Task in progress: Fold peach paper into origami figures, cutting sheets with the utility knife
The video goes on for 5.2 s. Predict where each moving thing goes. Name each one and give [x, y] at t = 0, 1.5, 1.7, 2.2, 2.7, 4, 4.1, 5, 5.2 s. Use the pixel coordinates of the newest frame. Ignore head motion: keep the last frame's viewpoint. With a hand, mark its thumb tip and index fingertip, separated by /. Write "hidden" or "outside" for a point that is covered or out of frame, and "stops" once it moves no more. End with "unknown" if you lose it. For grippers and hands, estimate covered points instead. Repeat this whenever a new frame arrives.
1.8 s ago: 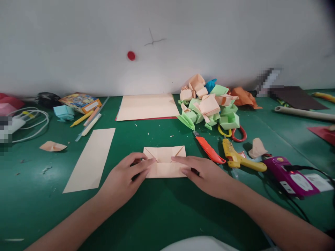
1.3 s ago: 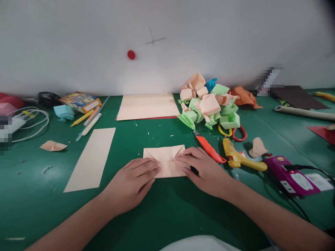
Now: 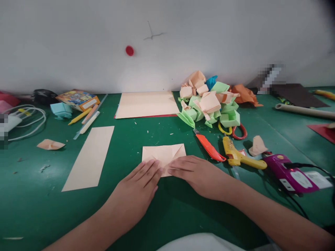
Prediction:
creased peach origami paper: [164, 160] [164, 161] [165, 162] [166, 160] [167, 161] [171, 166] [171, 166] [164, 166] [166, 166]
left hand: [156, 187]/[165, 172] [147, 204]/[157, 174] [143, 204]/[153, 176] [152, 162]/[157, 158] [155, 159]/[164, 140] [162, 186]/[171, 166] [163, 189]/[173, 165] [156, 195]/[165, 169] [158, 196]/[166, 169]
right hand: [186, 176]/[168, 173] [184, 197]/[171, 175] [193, 200]/[180, 174] [185, 172]/[183, 174] [175, 153]/[168, 145] [183, 181]/[170, 182] [181, 181]/[169, 180] [183, 191]/[167, 171] unknown

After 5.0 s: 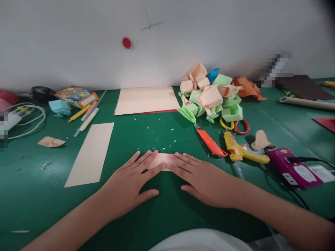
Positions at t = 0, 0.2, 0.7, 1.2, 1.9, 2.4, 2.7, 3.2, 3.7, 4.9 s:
creased peach origami paper: [164, 162] [166, 162] [165, 163] [157, 163] [167, 165] [166, 163] [165, 162] [164, 169] [167, 169] [164, 165]
left hand: [157, 191]/[165, 165] [158, 191]/[167, 165] [157, 193]/[166, 167] [157, 193]/[164, 166] [150, 174]/[160, 157] [151, 170]/[159, 162] [143, 169]/[153, 174] [138, 167]/[153, 163] [140, 168]/[147, 171] [146, 188]/[157, 174]

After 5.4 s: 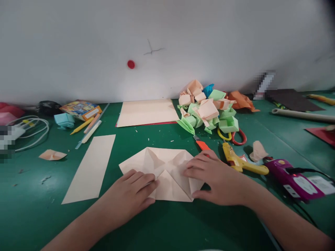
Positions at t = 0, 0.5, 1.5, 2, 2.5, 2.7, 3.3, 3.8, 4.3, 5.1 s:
creased peach origami paper: [166, 174] [167, 173] [164, 162] [164, 161] [163, 159] [162, 159] [163, 158] [162, 159] [159, 161] [166, 173]
left hand: [154, 194]/[159, 184] [154, 198]/[163, 175] [141, 171]/[147, 162] [139, 175]/[156, 168] [156, 198]/[163, 171] [156, 198]/[162, 169] [160, 207]/[165, 172] [137, 211]/[141, 176] [139, 152]/[139, 139] [153, 163]/[157, 166]
right hand: [193, 197]/[184, 179] [186, 198]/[175, 183] [185, 168]/[182, 170] [187, 161]/[181, 158] [178, 181]/[168, 170] [174, 192]/[167, 168] [174, 195]/[167, 166] [192, 195]/[183, 164] [194, 161]/[185, 143] [178, 162]/[173, 164]

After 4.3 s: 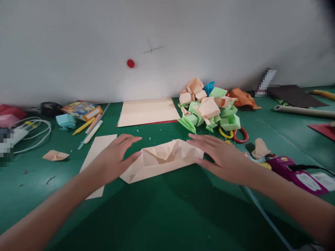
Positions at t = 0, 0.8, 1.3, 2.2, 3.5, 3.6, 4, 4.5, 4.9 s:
creased peach origami paper: [161, 160] [168, 172] [168, 189] [166, 188] [180, 173] [178, 175] [181, 179] [181, 182] [184, 188]
left hand: [141, 151]/[141, 139] [155, 162]/[159, 166] [137, 193]/[155, 186] [144, 170]/[146, 173] [167, 140]/[163, 142] [167, 141]/[163, 141] [169, 143]/[162, 145] [170, 147]/[155, 145] [175, 149]/[169, 156]
right hand: [196, 160]/[187, 143] [180, 161]/[174, 163] [207, 179]/[182, 179] [174, 173]/[167, 164] [190, 149]/[187, 152] [190, 150]/[186, 154] [190, 153]/[185, 155] [187, 155]/[179, 153] [183, 159]/[191, 147]

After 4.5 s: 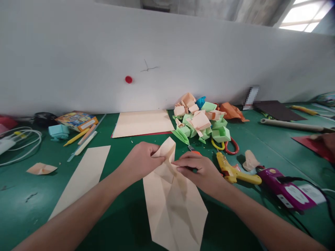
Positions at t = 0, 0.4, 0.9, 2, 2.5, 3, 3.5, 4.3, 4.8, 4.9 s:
creased peach origami paper: [174, 197] [176, 204] [178, 209] [188, 210] [188, 210] [191, 210] [196, 205] [195, 207] [185, 199] [186, 200]
left hand: [163, 160]/[148, 157] [168, 162]/[162, 169] [169, 168]/[171, 173] [165, 171]/[166, 176] [163, 169]/[161, 175] [163, 169]/[159, 175] [183, 177]/[182, 175] [177, 180]/[175, 177] [166, 164]/[162, 167] [166, 163]/[166, 165]
right hand: [180, 167]/[172, 166] [176, 172]/[184, 160] [173, 174]/[174, 148] [176, 174]/[185, 180] [179, 173]/[190, 178] [181, 173]/[188, 177] [182, 167]/[185, 173] [187, 169]/[196, 173] [188, 165]/[198, 171] [186, 165]/[198, 171]

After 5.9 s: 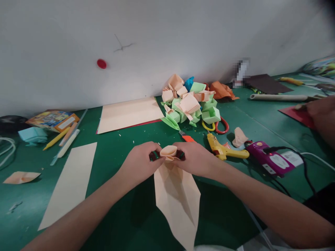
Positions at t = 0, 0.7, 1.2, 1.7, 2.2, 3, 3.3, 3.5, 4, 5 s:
creased peach origami paper: [177, 194] [177, 192] [180, 191] [185, 191] [173, 197] [166, 199] [168, 199] [172, 200] [178, 199] [173, 203]
left hand: [163, 156]/[159, 159] [163, 155]/[163, 159] [165, 155]/[164, 155] [161, 157]/[157, 164] [153, 160]/[147, 170] [154, 157]/[161, 162] [167, 160]/[166, 157] [166, 160]/[164, 160] [165, 163]/[161, 168] [160, 164]/[158, 173]
right hand: [172, 160]/[177, 159] [175, 159]/[173, 159] [173, 156]/[176, 159] [175, 157]/[179, 163] [169, 160]/[170, 165] [173, 160]/[174, 159] [174, 161]/[173, 160] [177, 163]/[171, 161] [172, 160]/[171, 163] [173, 162]/[172, 166]

